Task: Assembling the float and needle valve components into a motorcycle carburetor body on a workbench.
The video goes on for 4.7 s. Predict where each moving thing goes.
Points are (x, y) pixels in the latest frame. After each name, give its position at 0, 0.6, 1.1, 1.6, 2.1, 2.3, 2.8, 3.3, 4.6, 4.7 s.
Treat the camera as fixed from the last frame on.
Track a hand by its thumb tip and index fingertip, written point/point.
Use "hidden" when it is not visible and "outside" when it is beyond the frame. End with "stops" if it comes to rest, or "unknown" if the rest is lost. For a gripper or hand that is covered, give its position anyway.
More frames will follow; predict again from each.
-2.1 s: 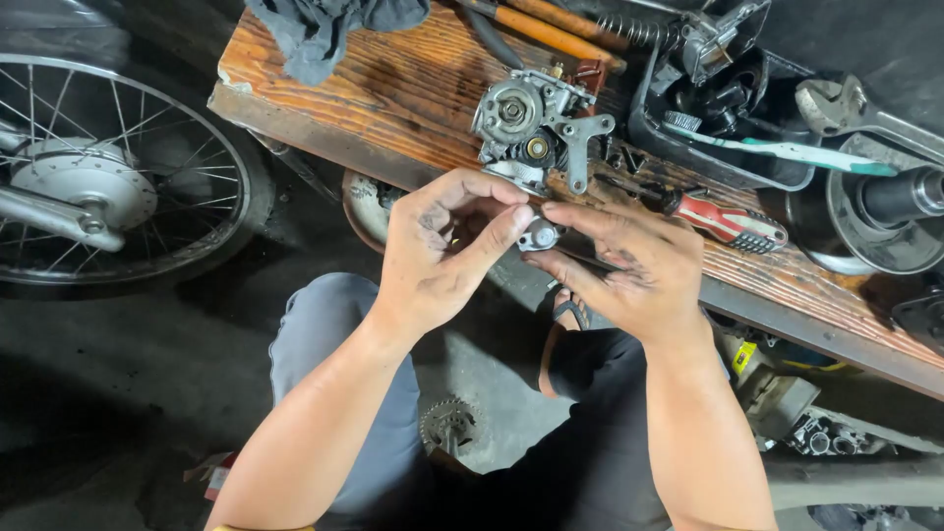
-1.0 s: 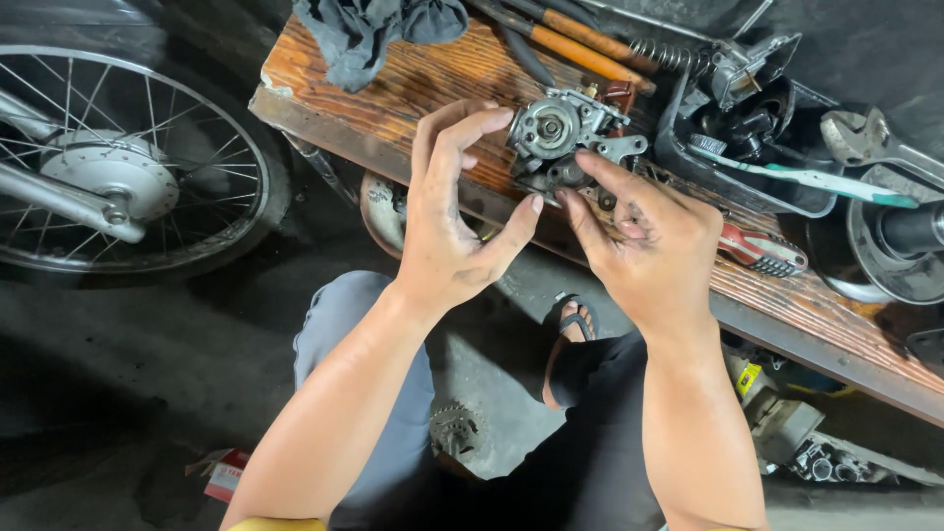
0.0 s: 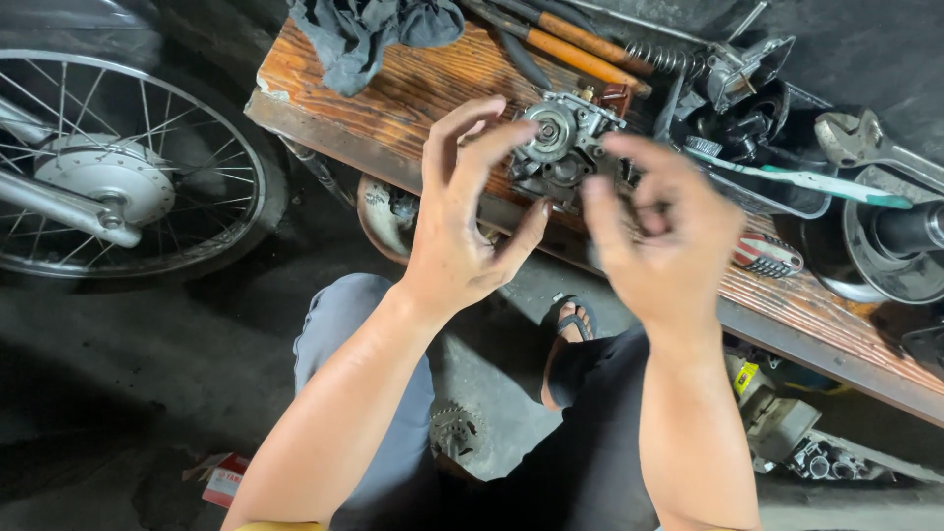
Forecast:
small metal screw: hidden (648, 176) (604, 170) (589, 173) stops
left hand: (545, 199)/(532, 130) (568, 173)/(576, 150) (578, 189)/(571, 150) (567, 204)/(541, 174) (561, 203)/(548, 173) (563, 205)/(547, 173) (554, 210)/(569, 175) (547, 210)/(571, 168) (537, 199)/(545, 178) (539, 201)/(547, 179)
right hand: (600, 175)/(610, 146) (665, 173)/(681, 172) (608, 170)/(617, 174) (588, 172)/(600, 173) (591, 168)/(599, 169) (590, 172)/(601, 163) (596, 170)/(600, 159) (599, 172)/(609, 153) (641, 196)/(639, 172) (650, 195)/(636, 162)

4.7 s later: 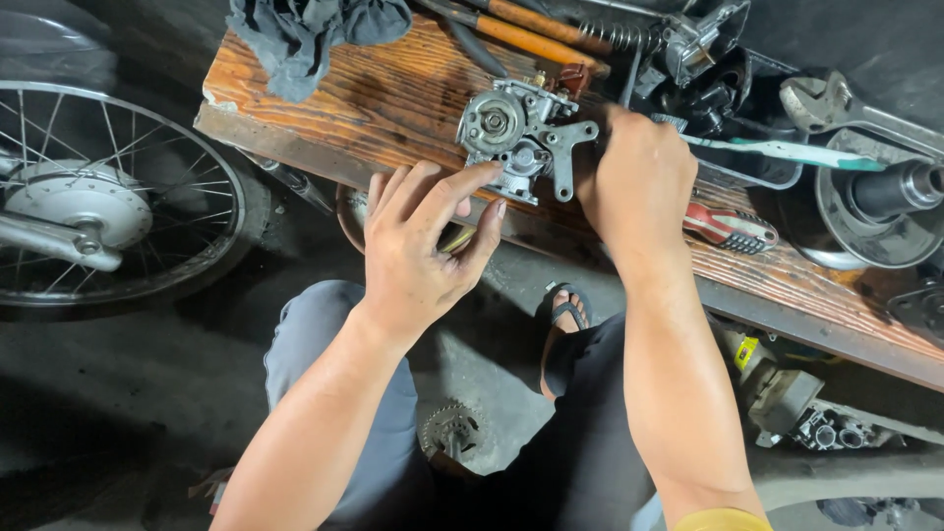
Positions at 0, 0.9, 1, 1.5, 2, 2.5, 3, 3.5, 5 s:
small metal screw: hidden (653, 191) (646, 197) (571, 219) (618, 188) hidden hidden hidden hidden
small metal screw: hidden hidden hidden hidden hidden hidden hidden (606, 200) (558, 139)
left hand: (494, 197)/(498, 174) (538, 216)/(538, 199) (548, 221)/(547, 200) (563, 225)/(556, 206) (499, 168)/(487, 145) (476, 165)/(470, 143) (461, 169)/(451, 152) (516, 208)/(510, 188) (552, 148)/(548, 151)
right hand: (619, 180)/(603, 146) (663, 186)/(655, 152) (658, 190)/(649, 172) (584, 215)/(587, 194) (613, 198)/(616, 201) (595, 150)/(616, 170) (608, 139)/(611, 115) (600, 205)/(618, 194) (608, 166)/(625, 149)

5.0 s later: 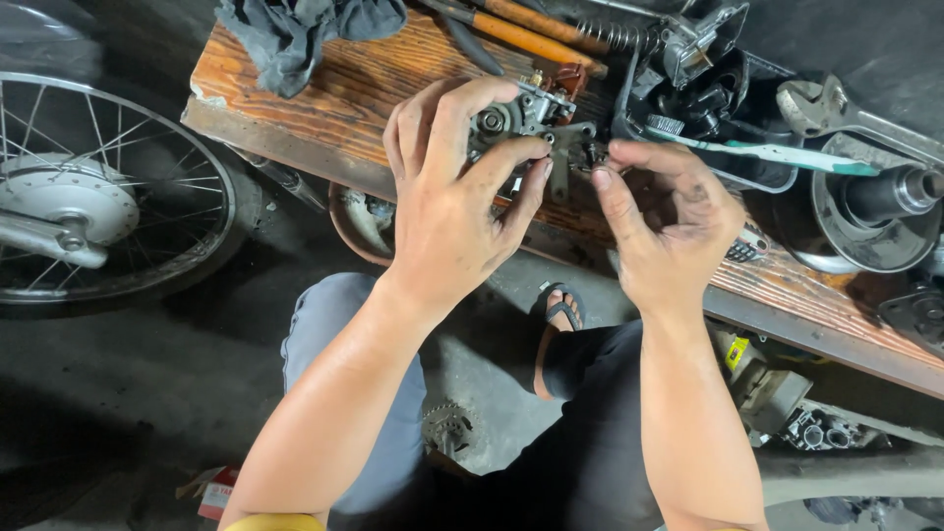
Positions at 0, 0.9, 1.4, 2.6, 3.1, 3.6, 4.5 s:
stars-and-stripes screwdriver: (745, 243) (745, 243) (745, 243) (745, 243) (745, 243) (745, 243) (690, 220)
small metal screw: (549, 140) (513, 155) (503, 160) stops
left hand: (543, 149)/(539, 153) (506, 154)/(498, 146) (494, 164)/(492, 152) (504, 154)/(500, 149) (496, 154)/(506, 165) (492, 166)/(504, 167) (525, 184)/(498, 107)
right hand: (599, 168)/(617, 151) (562, 157)/(570, 153) (541, 149)/(546, 151) (547, 158)/(546, 157) (544, 161)/(548, 155) (545, 158)/(543, 153) (702, 232)/(722, 216)

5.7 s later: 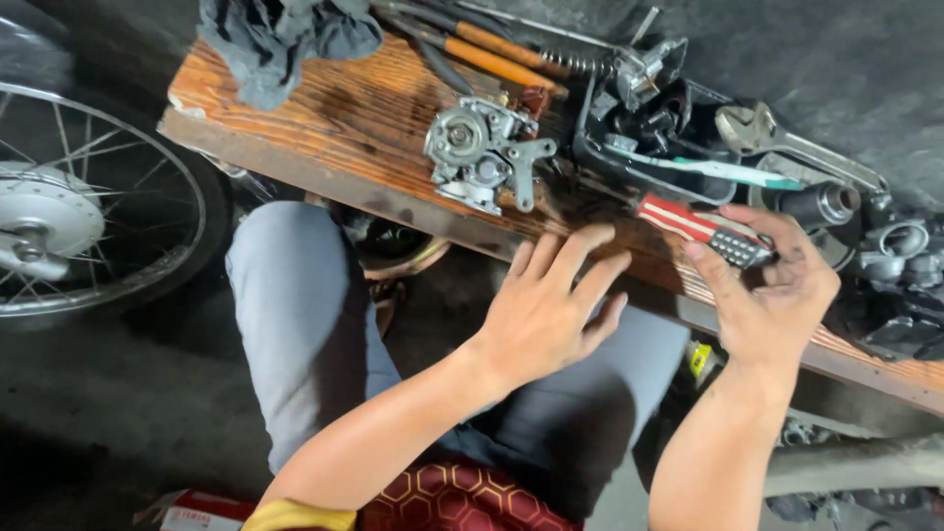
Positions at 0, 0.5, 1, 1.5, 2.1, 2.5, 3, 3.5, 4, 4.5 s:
silver carburetor body: (479, 149) (479, 149) (479, 149) (468, 152) (466, 154) (428, 173) (477, 167) (493, 154) (485, 153) (480, 152)
stars-and-stripes screwdriver: (681, 221) (696, 231) (756, 206) (537, 144) (507, 151) (449, 159) (425, 136) (493, 168) (482, 158) (454, 225)
left hand: (618, 290)/(620, 257) (614, 256)/(606, 210) (586, 264)/(583, 248) (479, 194)/(435, 137) (479, 193)/(442, 143) (544, 181)/(475, 98) (501, 136)/(424, 73) (464, 183)/(481, 93) (450, 183)/(456, 97) (436, 234)/(443, 153)
right hand: (691, 241)/(727, 211) (707, 248)/(742, 222) (814, 205)/(877, 179) (556, 146)/(664, 45) (511, 163)/(613, 62) (437, 183)/(528, 94) (479, 201)/(522, 145) (469, 207)/(525, 143) (489, 197)/(515, 154) (483, 198)/(515, 148)

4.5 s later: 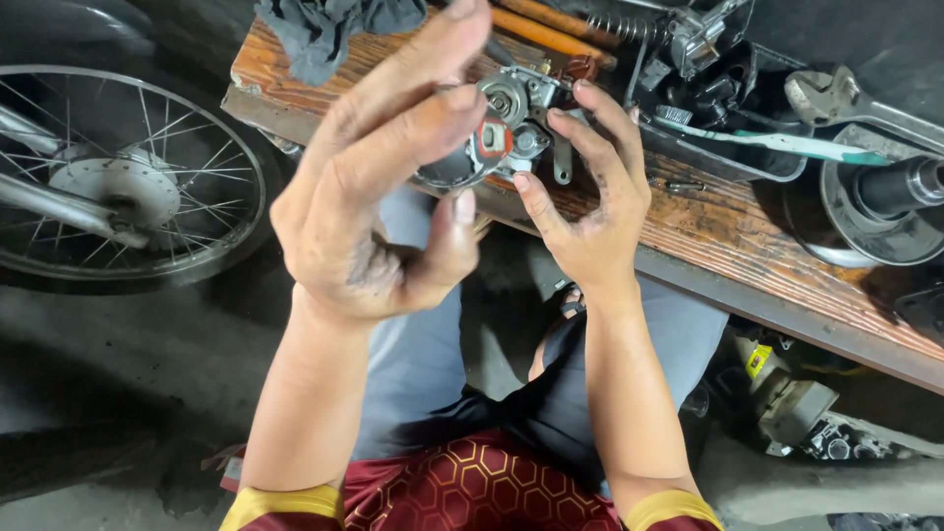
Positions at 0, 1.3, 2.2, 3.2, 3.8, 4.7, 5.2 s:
silver carburetor body: (519, 121) (517, 122) (514, 133) (491, 140) (493, 144) (497, 154) (506, 126)
stars-and-stripes screwdriver: (465, 152) (432, 135) (509, 122) (489, 81) (565, 50) (584, 52) (572, 103)
left hand: (459, 183)/(467, 97) (473, 167)/(418, 109) (556, 147)/(560, 55) (572, 88)/(565, 60) (659, 77)/(667, 45) unknown
right hand: (520, 169)/(555, 116) (520, 169)/(555, 118) (525, 174)/(550, 121) (506, 121)/(532, 101) (528, 131)/(534, 144) (611, 96)/outside (601, 135)/(674, 34)

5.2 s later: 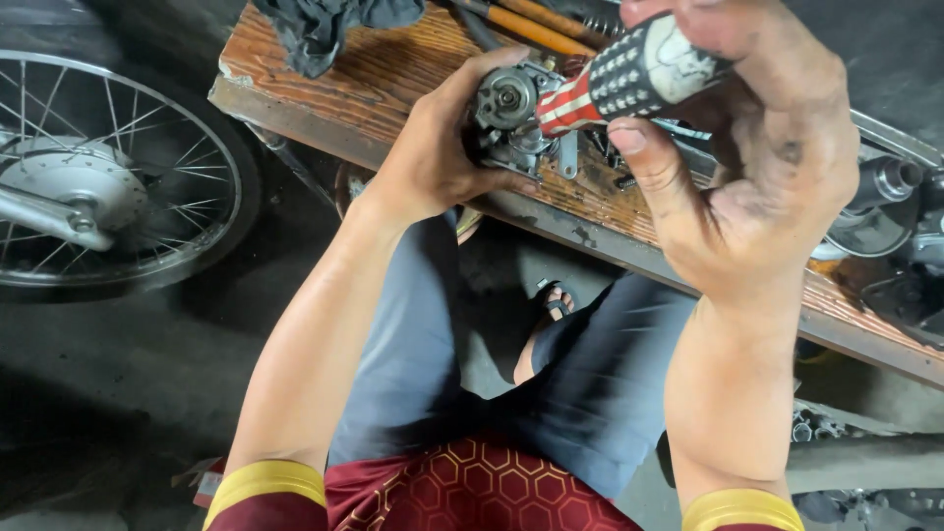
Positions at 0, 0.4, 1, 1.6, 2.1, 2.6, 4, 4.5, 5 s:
silver carburetor body: (516, 117) (547, 146) (576, 162) (580, 150) (587, 139) (585, 137) (577, 133) stops
small round silver valve cover: (527, 142) (574, 167) hidden hidden hidden hidden hidden hidden hidden
stars-and-stripes screwdriver: (605, 89) (791, 153) (742, 219) (710, 224) (700, 233) (697, 244) (700, 236) (706, 231) (707, 228)
left hand: (539, 194)/(521, 51) (566, 222)/(558, 73) (583, 221)/(629, 114) (593, 190)/(624, 128) (617, 189)/(598, 105) (590, 169)/(604, 105) (577, 172)/(600, 98) stops
right hand: (631, 120)/(710, 22) (883, 197)/(930, 131) (797, 251)/(834, 216) (757, 254)/(783, 230) (744, 264)/(773, 243) (745, 280)/(768, 257) (752, 262)/(749, 241) (795, 250)/(762, 219) (734, 242)/(768, 217)

